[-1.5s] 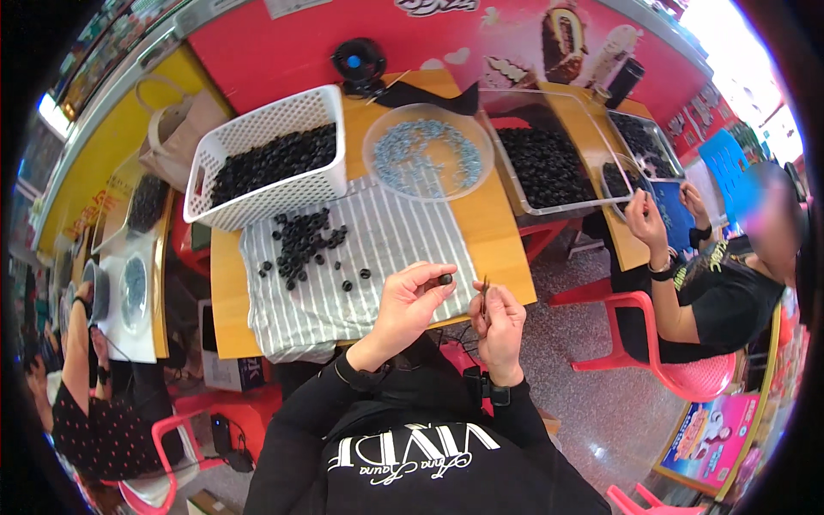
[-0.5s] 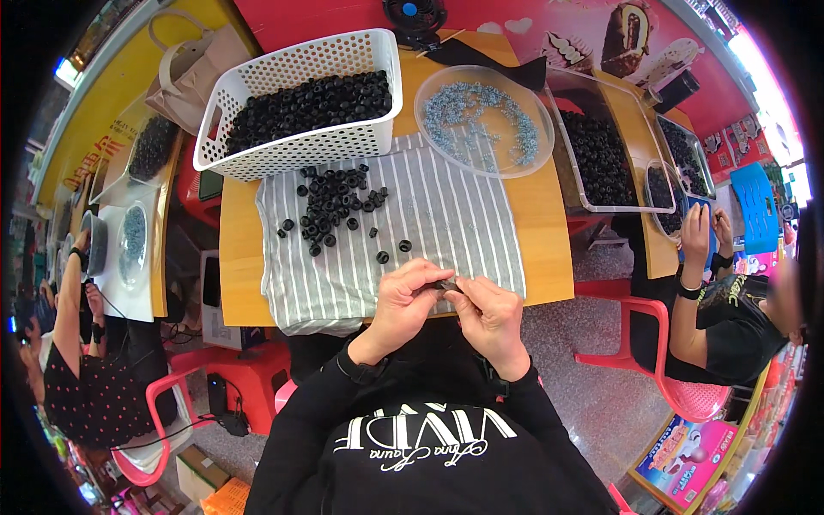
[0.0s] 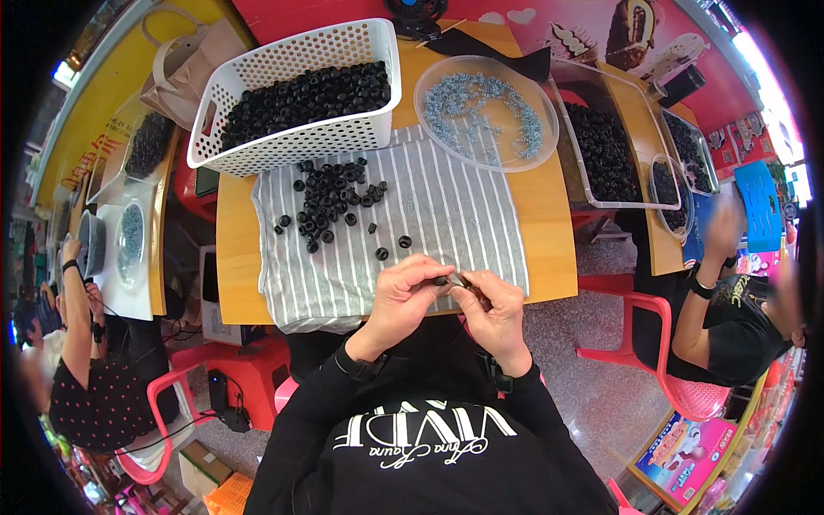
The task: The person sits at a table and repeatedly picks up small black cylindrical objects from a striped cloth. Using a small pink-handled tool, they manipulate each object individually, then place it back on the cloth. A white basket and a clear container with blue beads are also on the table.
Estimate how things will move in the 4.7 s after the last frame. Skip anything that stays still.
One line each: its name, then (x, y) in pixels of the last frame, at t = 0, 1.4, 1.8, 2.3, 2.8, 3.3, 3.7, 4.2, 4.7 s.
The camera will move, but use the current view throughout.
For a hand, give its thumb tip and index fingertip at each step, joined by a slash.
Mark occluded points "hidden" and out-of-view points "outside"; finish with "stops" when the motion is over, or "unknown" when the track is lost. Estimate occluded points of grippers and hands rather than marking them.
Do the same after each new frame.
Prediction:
pink-handled snips: (471, 290) (479, 276) (469, 291) (473, 285) (481, 276) (482, 280) (571, 273) (596, 286) (593, 285)
small black cylindrical wheel: (440, 281) (439, 281) (440, 281) (443, 288) (441, 282) (458, 293) (549, 289) (595, 272) (593, 277)
left hand: (441, 288)/(453, 271) (440, 288)/(437, 282) (439, 287)/(435, 278) (441, 292)/(438, 286) (444, 291)/(441, 280) (459, 302)/(459, 290) (545, 297)/(549, 283) (597, 281)/(599, 272) (594, 285)/(598, 275)
right hand: (454, 289)/(460, 281) (466, 276)/(469, 275) (452, 291)/(457, 286) (455, 284)/(462, 278) (463, 282)/(468, 265) (468, 280)/(472, 266) (584, 271)/(569, 256) (612, 281)/(599, 269) (609, 282)/(596, 267)

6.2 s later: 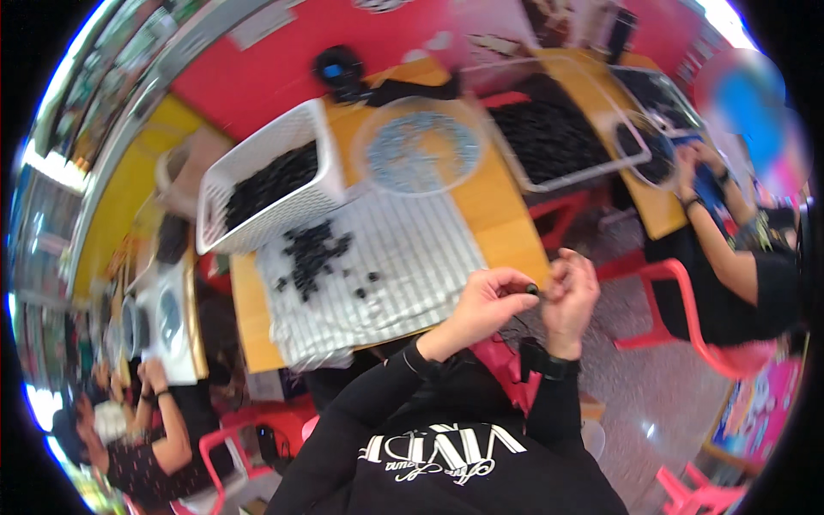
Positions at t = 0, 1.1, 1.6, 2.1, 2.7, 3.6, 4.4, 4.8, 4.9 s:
pink-handled snips: (556, 277) (545, 266) (472, 306) (470, 309) (468, 310) (473, 303) (475, 296) (514, 276) (518, 276)
small black cylindrical wheel: (532, 290) (360, 274) stops
small black cylindrical wheel: (327, 268) (325, 281) (432, 296) (446, 300) (443, 302) (440, 300) (459, 312) (484, 297) (492, 297)
left hand: (524, 299)/(526, 286) (332, 290)/(330, 276) (424, 301)/(435, 285) (431, 301)/(444, 289) (428, 300)/(443, 292) (428, 300)/(448, 291) (447, 306)/(462, 300) (473, 295)/(494, 285) (479, 295)/(500, 285)
right hand: (574, 257)/(566, 253) (544, 264)/(540, 253) (457, 308)/(460, 293) (454, 310)/(455, 297) (452, 312)/(455, 300) (461, 306)/(459, 295) (466, 296)/(469, 289) (518, 269)/(506, 267) (523, 268)/(509, 265)

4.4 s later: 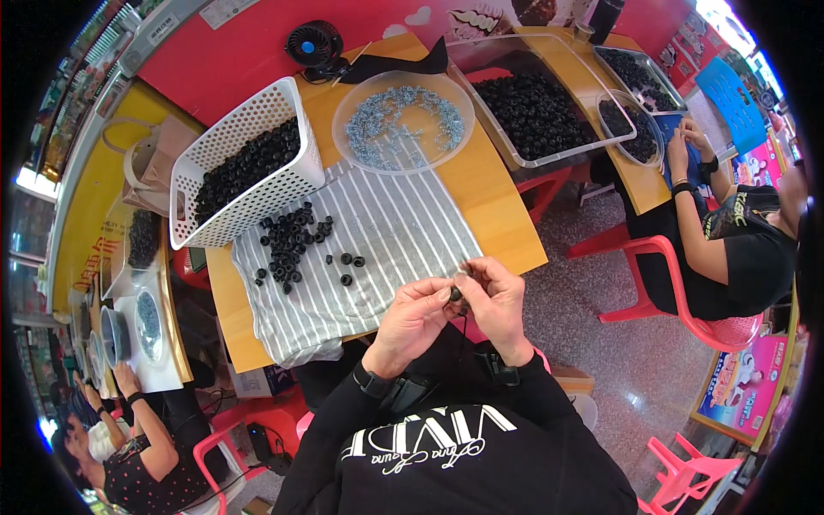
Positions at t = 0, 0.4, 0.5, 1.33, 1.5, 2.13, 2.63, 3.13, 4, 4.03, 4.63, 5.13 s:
pink-handled snips: (469, 276) (509, 254) (513, 254) (469, 271) (415, 265) (399, 277) stops
small black cylindrical wheel: (455, 294) (481, 277) (489, 277) (314, 289) (315, 290) (315, 290) (316, 291) (316, 291) (316, 291) (316, 291) (336, 295) (318, 288)
left hand: (440, 288)/(456, 281) (468, 275)/(488, 264) (475, 274)/(494, 263) (321, 291)/(316, 281) (333, 291)/(328, 281) (324, 286)/(319, 281) (315, 286)/(312, 276) (302, 293)/(308, 284) (320, 295)/(313, 279) (322, 295)/(315, 279) (349, 301)/(340, 294) (313, 290)/(327, 276)
right hand: (460, 276)/(462, 268) (511, 246)/(499, 244) (517, 246)/(502, 243) (485, 268)/(462, 270) (423, 277)/(418, 259) (382, 345)/(399, 338) (392, 373)/(399, 367) (407, 363)/(409, 359) (399, 358)/(402, 351) (399, 357)/(399, 350) (389, 276)/(387, 269) (399, 231)/(395, 224)

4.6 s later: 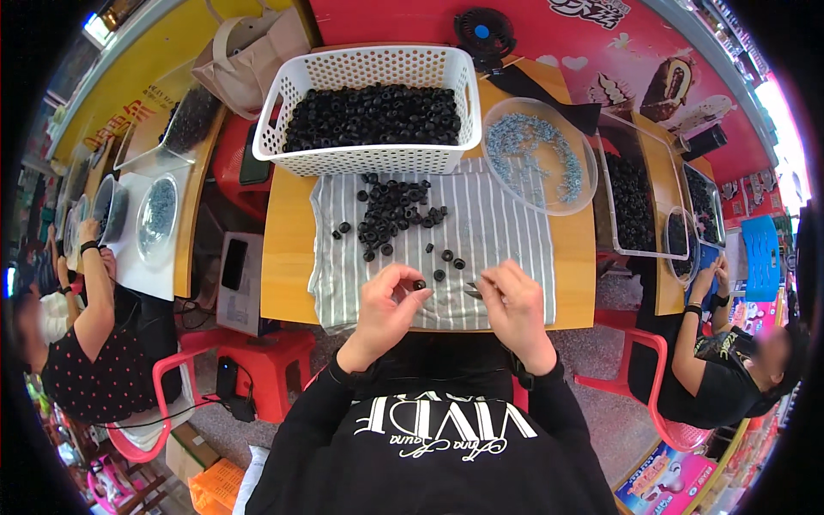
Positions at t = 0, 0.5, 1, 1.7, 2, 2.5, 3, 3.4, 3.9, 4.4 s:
small black wheel insert: (430, 247) (430, 247) (430, 247) (430, 247) (430, 247) (426, 248) (432, 266) (436, 282) hidden hidden
left hand: (426, 293)/(419, 283) (402, 271)/(418, 262) (405, 274)/(424, 262) (414, 284)/(423, 269) (417, 288)/(425, 274) (406, 286)/(412, 269) (407, 286)/(415, 272) (414, 287)/(424, 272) (417, 294)/(425, 280) (419, 296)/(426, 285)
right hand: (481, 289)/(484, 283) (497, 250)/(497, 243) (492, 245)/(495, 241) (466, 264)/(465, 259) (427, 279)/(429, 275) (448, 256)/(438, 249) (437, 273)/(437, 266) (439, 290)/(440, 281) (435, 298)/(435, 292) (434, 304)/(438, 297)

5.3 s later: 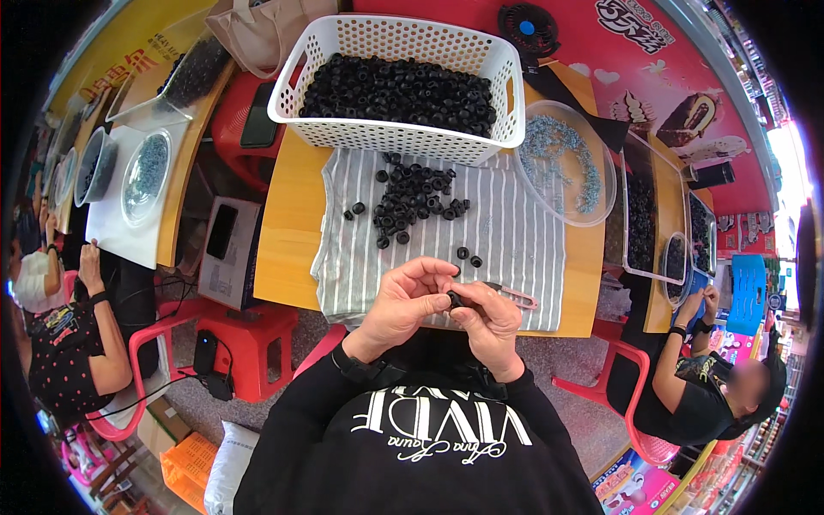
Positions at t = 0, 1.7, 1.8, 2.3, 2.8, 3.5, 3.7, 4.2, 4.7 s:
small black cylindrical wheel: (453, 300) hidden hidden hidden (456, 309) (450, 315) (449, 316) (455, 304) (453, 305)
left hand: (446, 300)/(453, 270) (438, 304)/(462, 278) (438, 305)/(460, 281) (438, 304)/(453, 288) (448, 307)/(461, 270) (444, 313)/(460, 279) (442, 314)/(459, 280) (446, 305)/(459, 292) (445, 308)/(455, 297)
right hand: (449, 313)/(455, 285) (447, 300)/(450, 294) (448, 300)/(449, 295) (451, 298)/(448, 293) (445, 324)/(447, 289) (441, 329)/(446, 298) (439, 330)/(445, 299) (449, 316)/(469, 309) (451, 311)/(462, 315)

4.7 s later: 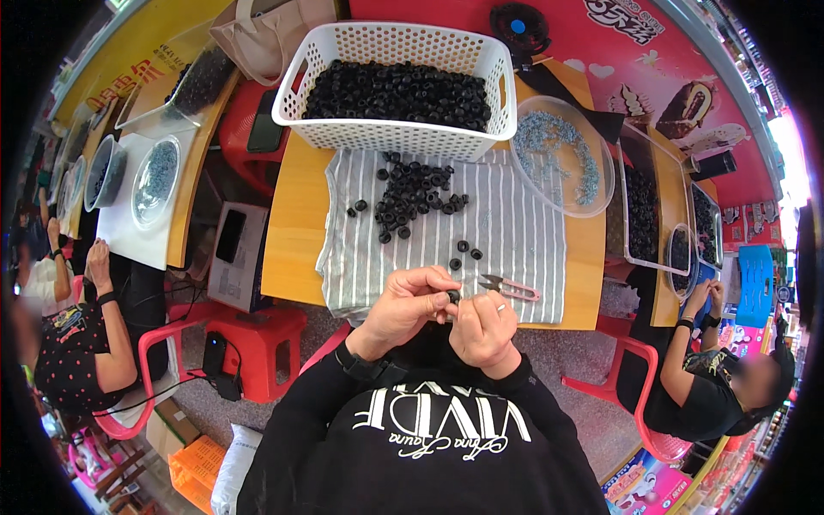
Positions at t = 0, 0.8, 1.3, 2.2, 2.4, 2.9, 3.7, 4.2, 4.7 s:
small black cylindrical wheel: (455, 264) (455, 264) (455, 264) (455, 264) (455, 264) (455, 264) (420, 279) (413, 276) (408, 274)
left hand: (446, 299)/(455, 289) (436, 304)/(458, 274) (434, 308)/(456, 279) (432, 306)/(442, 276) (423, 287)/(428, 272) outside (414, 289)/(422, 270) (407, 282)/(415, 267) (401, 279)/(410, 265)
right hand: (452, 302)/(462, 306) (453, 299)/(449, 290) (453, 301)/(453, 299) (494, 312)/(496, 305) (634, 244)/(641, 231) (489, 275)/(491, 257) (436, 263)/(432, 254) (423, 239)/(423, 226) (427, 257)/(428, 248)

